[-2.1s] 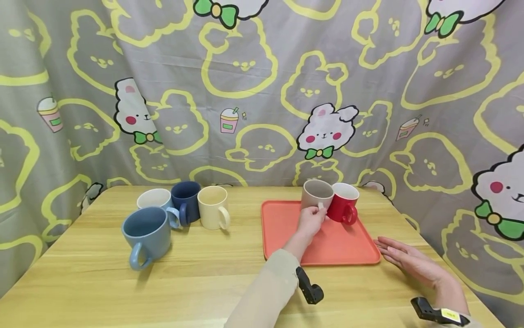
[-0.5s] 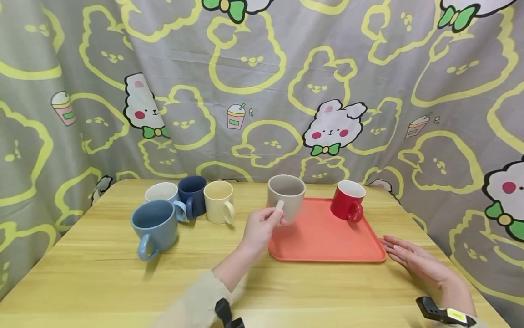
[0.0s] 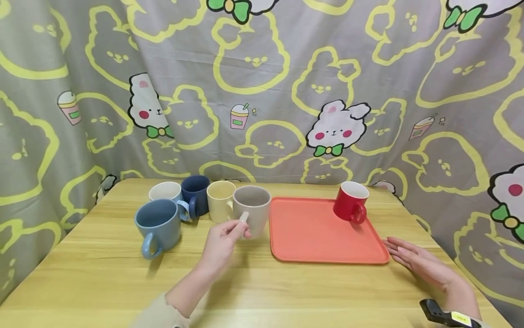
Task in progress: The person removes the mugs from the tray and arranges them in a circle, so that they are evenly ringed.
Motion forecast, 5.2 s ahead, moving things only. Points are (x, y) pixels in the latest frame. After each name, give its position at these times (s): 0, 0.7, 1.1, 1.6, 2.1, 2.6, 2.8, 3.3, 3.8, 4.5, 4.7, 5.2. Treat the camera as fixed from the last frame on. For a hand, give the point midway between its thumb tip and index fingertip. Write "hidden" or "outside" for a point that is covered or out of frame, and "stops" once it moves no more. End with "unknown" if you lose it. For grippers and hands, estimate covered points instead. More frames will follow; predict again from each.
grey-beige mug: (251, 210) (221, 224) stops
left hand: (248, 228) (217, 240) (214, 243) (214, 244) (213, 247) (213, 244) (213, 245) (217, 231) (285, 226) (342, 202) (349, 203) (364, 223)

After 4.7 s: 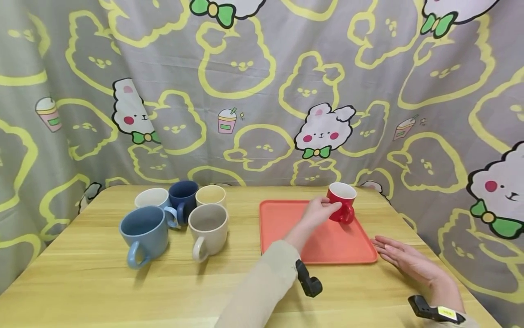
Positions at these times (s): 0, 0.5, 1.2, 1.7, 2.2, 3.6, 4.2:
red mug with white interior: (341, 202) (341, 202) (343, 205) (346, 213) (346, 218) (277, 193) (202, 197)
left hand: (337, 204) (353, 223) (358, 224) (356, 226) (350, 229) (272, 221) (195, 229)

